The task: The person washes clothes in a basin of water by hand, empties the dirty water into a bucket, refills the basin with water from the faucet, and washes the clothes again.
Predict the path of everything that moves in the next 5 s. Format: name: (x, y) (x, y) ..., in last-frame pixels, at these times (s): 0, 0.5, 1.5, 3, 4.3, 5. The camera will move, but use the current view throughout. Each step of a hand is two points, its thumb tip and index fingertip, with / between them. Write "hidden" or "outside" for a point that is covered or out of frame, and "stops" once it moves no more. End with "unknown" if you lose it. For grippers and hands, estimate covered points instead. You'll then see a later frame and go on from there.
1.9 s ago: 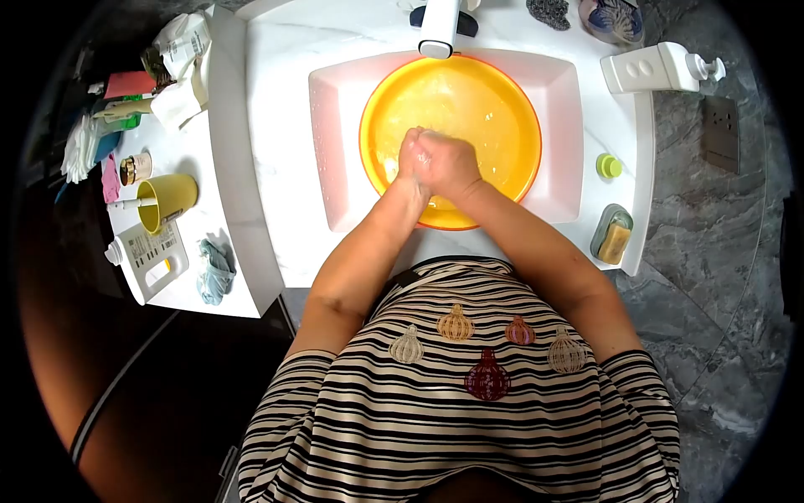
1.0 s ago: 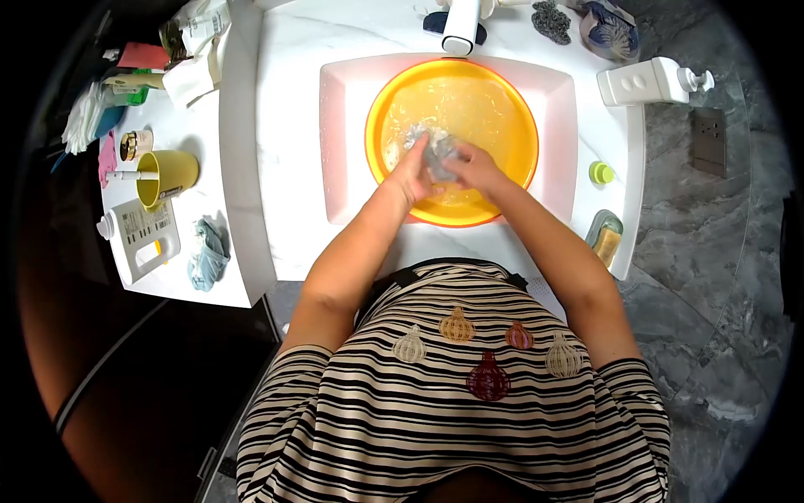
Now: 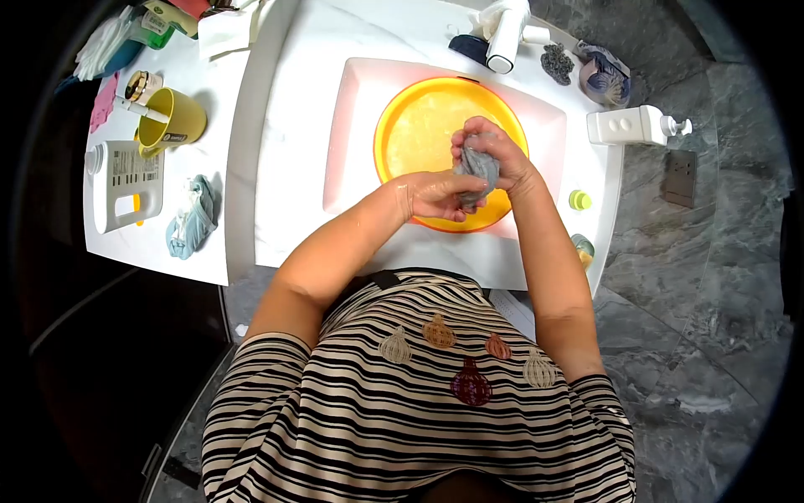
yellow and orange plastic basin: (450, 152) (450, 152) (459, 149) (485, 209) (394, 375) (392, 355)
gray patterned garment: (477, 172) (368, 172) (175, 201) (175, 201) hidden hidden
left hand: (485, 177)/(490, 188) (485, 192)/(484, 185) (197, 245)/(153, 225) (413, 235)/(417, 218) (392, 366)/(394, 362) (393, 345)/(397, 340)
right hand: (474, 140)/(469, 130) (452, 153)/(449, 160) (519, 191)/(526, 194) (515, 291)/(522, 269) (372, 403)/(377, 400) (374, 381)/(378, 379)

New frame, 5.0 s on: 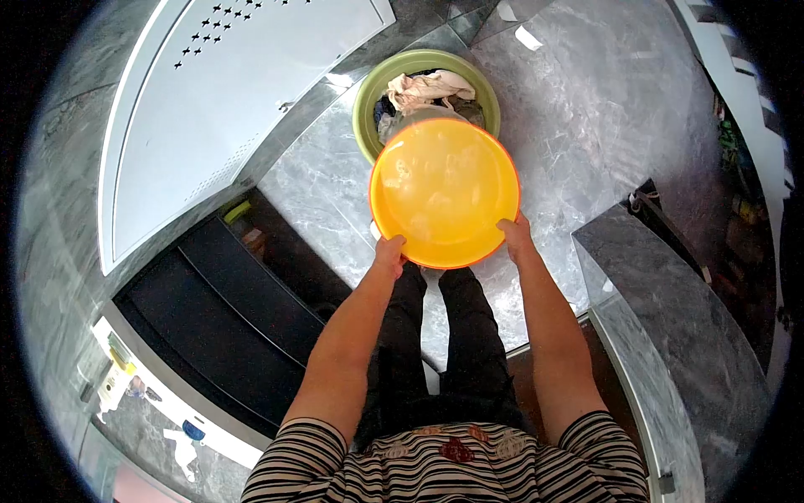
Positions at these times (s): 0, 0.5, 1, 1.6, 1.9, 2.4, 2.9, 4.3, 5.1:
yellow and orange plastic basin: (445, 194) (448, 194) (435, 180) (424, 177) (425, 184) (435, 194) (443, 196) (186, 458) (232, 473)
left hand: (405, 237)/(402, 224) (409, 236)/(405, 222) (401, 225)/(396, 212) (393, 222)/(390, 210) (396, 229)/(393, 219) (407, 238)/(406, 231) (408, 232)/(409, 228) (241, 494)/(235, 475) (260, 489)/(258, 478)
right hand: (498, 222)/(497, 203) (500, 225)/(500, 205) (490, 203)/(489, 186) (477, 194)/(478, 175) (479, 200)/(480, 179) (490, 198)/(492, 185) (486, 153)/(503, 154) (171, 461)/(164, 444) (164, 440)/(164, 427)

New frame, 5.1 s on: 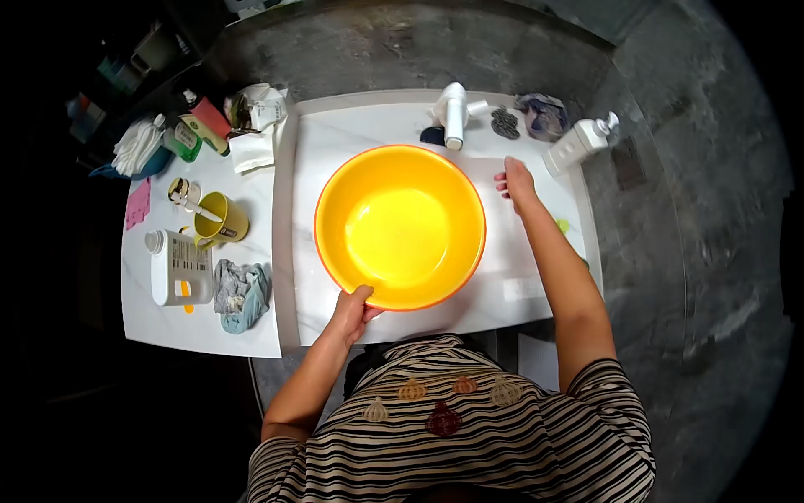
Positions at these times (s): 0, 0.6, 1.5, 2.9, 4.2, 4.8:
yellow and orange plastic basin: (400, 228) (414, 213) (448, 245) (411, 230) (392, 225) (436, 224)
left hand: (373, 291)/(378, 281) (403, 270)/(402, 265) (394, 270)/(392, 267) (365, 214)/(362, 203) (355, 255)/(350, 259) (397, 253)/(396, 239)
right hand: (507, 159)/(503, 161) (483, 105)/(477, 115) (520, 235)/(518, 227) (473, 243)/(465, 246) (439, 208)/(436, 203) (490, 203)/(485, 205)

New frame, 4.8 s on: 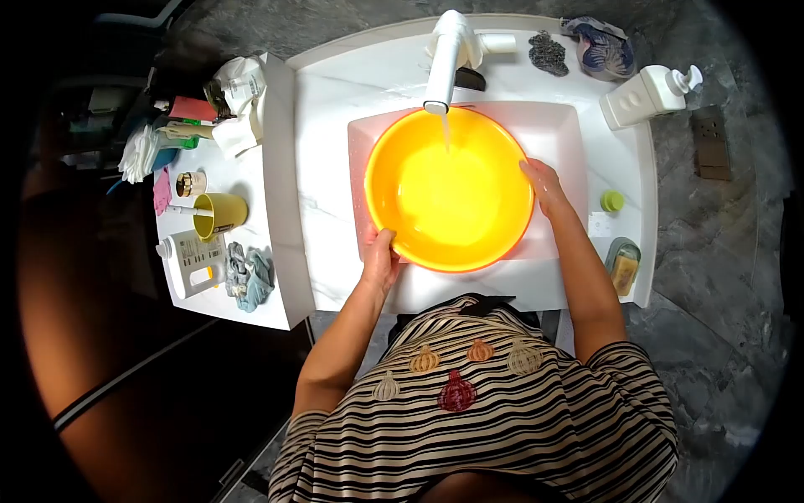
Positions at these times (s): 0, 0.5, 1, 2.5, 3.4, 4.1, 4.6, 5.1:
gray patterned garment: (237, 269) (237, 269) (237, 269) (237, 269) (237, 269) (271, 279) (298, 281) (440, 195)
light blue garment: (258, 280) (258, 280) (258, 280) (258, 280) (258, 280) (302, 273) (325, 268) (473, 213)
left hand: (394, 232)/(395, 214) (388, 217)/(379, 207) (259, 458)/(289, 460) (260, 385)/(274, 389) (270, 291)/(243, 274) (279, 306)/(255, 290) (310, 303)/(280, 285) (439, 195)/(441, 192)
right hand: (523, 162)/(519, 161) (546, 180)/(555, 169) (526, 239)/(536, 217) (528, 236)/(539, 216) (520, 236)/(530, 214) (522, 239)/(533, 216) (528, 236)/(539, 215) (466, 205)/(471, 189)

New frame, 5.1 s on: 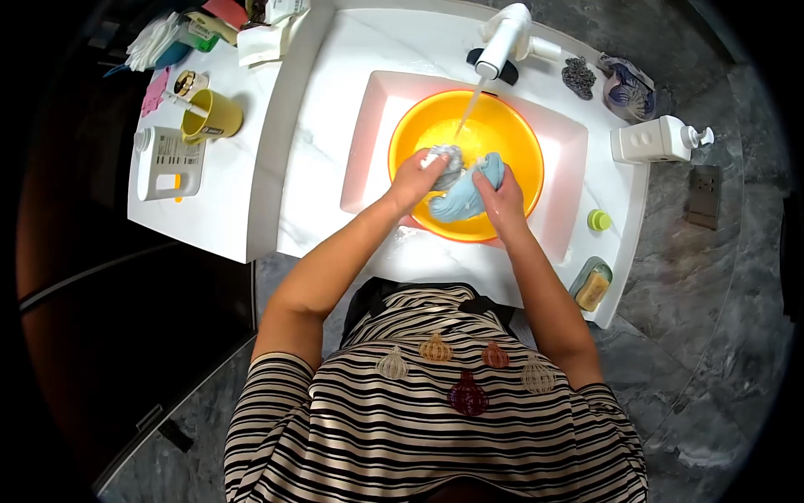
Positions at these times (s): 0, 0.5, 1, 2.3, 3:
gray patterned garment: (445, 163) (457, 213) stops
light blue garment: (469, 191) (502, 177) (480, 174) (470, 192) (450, 197)
left hand: (450, 158)/(449, 159) (489, 165)/(489, 168) (468, 178)/(469, 167) (435, 162)/(440, 158) (378, 175)/(382, 168)
right hand: (474, 175)/(480, 164) (531, 155)/(521, 139) (494, 172)/(507, 151) (527, 201)/(528, 200) (496, 217)/(496, 202)

